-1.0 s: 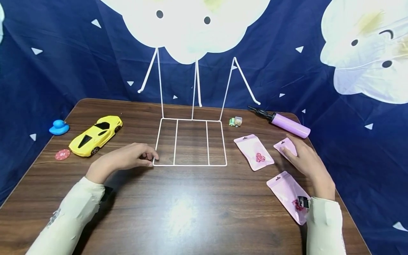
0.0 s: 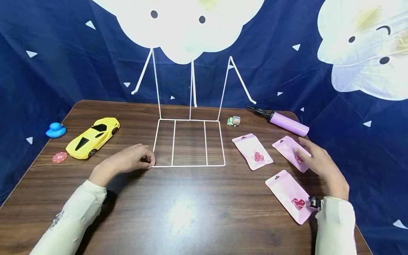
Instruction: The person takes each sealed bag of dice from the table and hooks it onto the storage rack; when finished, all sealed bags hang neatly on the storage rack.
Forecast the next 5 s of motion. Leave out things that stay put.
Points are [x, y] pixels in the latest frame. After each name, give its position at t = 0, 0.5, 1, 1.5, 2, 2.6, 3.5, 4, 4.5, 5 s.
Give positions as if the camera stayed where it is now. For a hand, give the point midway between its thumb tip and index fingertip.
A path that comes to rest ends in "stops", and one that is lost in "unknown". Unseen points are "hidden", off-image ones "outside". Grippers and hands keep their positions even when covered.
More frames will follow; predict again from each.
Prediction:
pink sealed bag of red dice: [291, 153] [291, 153] [291, 153] [291, 153] [291, 153] [293, 153] [294, 151] [295, 150] [301, 142] [303, 138]
right hand: [293, 144] [297, 145] [302, 150] [304, 151] [306, 153] [305, 156] [308, 155] [309, 152] [315, 146] [318, 140]

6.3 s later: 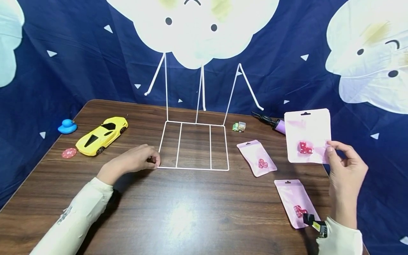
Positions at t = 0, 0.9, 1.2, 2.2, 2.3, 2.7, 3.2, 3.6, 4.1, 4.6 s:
pink sealed bag of red dice: [308, 137] [311, 134] [313, 134] [311, 134] [306, 134] [292, 132] [276, 131] [266, 130] [250, 130] [231, 132]
right hand: [326, 145] [328, 144] [332, 145] [323, 146] [320, 146] [303, 145] [289, 145] [280, 144] [266, 142] [249, 143]

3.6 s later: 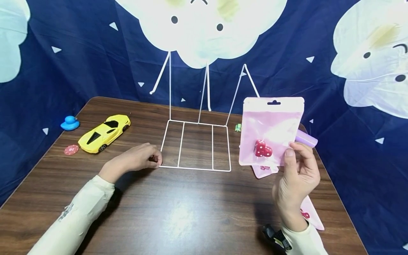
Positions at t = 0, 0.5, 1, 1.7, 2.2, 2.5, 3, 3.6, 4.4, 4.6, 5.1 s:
pink sealed bag of red dice: [270, 132] [253, 132] [233, 134] [207, 137] [195, 132] [191, 132] [186, 132] [176, 131] [158, 122] [157, 121] [152, 118]
left hand: [152, 168] [151, 169] [151, 169] [151, 169] [151, 169] [148, 167] [128, 155] [106, 144] stops
right hand: [284, 146] [270, 144] [254, 145] [230, 146] [219, 142] [216, 141] [212, 140] [203, 138] [186, 131] [184, 129] [180, 127]

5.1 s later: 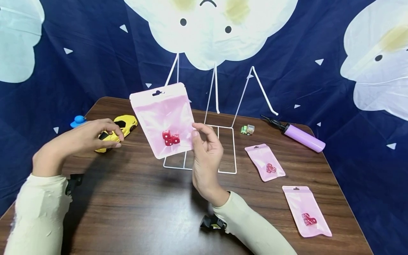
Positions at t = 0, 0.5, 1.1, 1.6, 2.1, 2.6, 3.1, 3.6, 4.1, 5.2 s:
pink sealed bag of red dice: [164, 120] [166, 122] [168, 107] stops
left hand: [115, 144] [115, 144] [115, 145] [116, 144] [118, 145] [123, 147] [127, 151] [127, 150] [128, 151] [133, 154]
right hand: [188, 128] [187, 129] [196, 126] [199, 127] [198, 128] [206, 130] [213, 132] [212, 133] [214, 131] [228, 135]

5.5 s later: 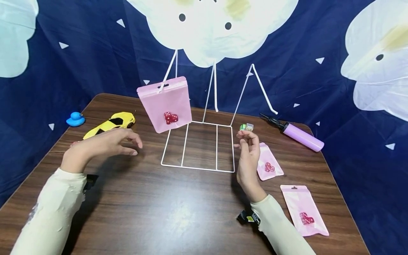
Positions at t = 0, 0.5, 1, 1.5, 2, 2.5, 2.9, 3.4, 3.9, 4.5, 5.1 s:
left hand: [132, 152] [137, 155] [142, 157] [145, 159] [149, 161] [152, 162] [154, 164] [155, 164] [156, 165] stops
right hand: [237, 136] [248, 140] [255, 142] [259, 142] [269, 145] [275, 146] [274, 150] [277, 154] [275, 158] [273, 160] [271, 161]

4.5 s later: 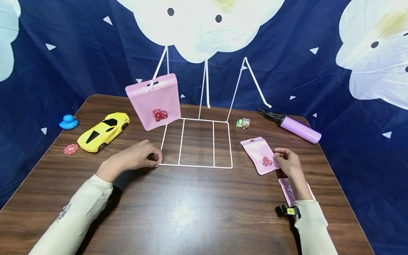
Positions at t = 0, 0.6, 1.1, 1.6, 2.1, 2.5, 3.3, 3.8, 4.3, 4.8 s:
pink sealed bag of red dice: [260, 155] [260, 158] [262, 153] [264, 146] [271, 138] [283, 133] [303, 131] [313, 131] [310, 133] [300, 134]
right hand: [270, 155] [269, 156] [272, 150] [274, 146] [285, 140] [300, 138] [317, 139] [325, 142] [323, 144] [316, 145]

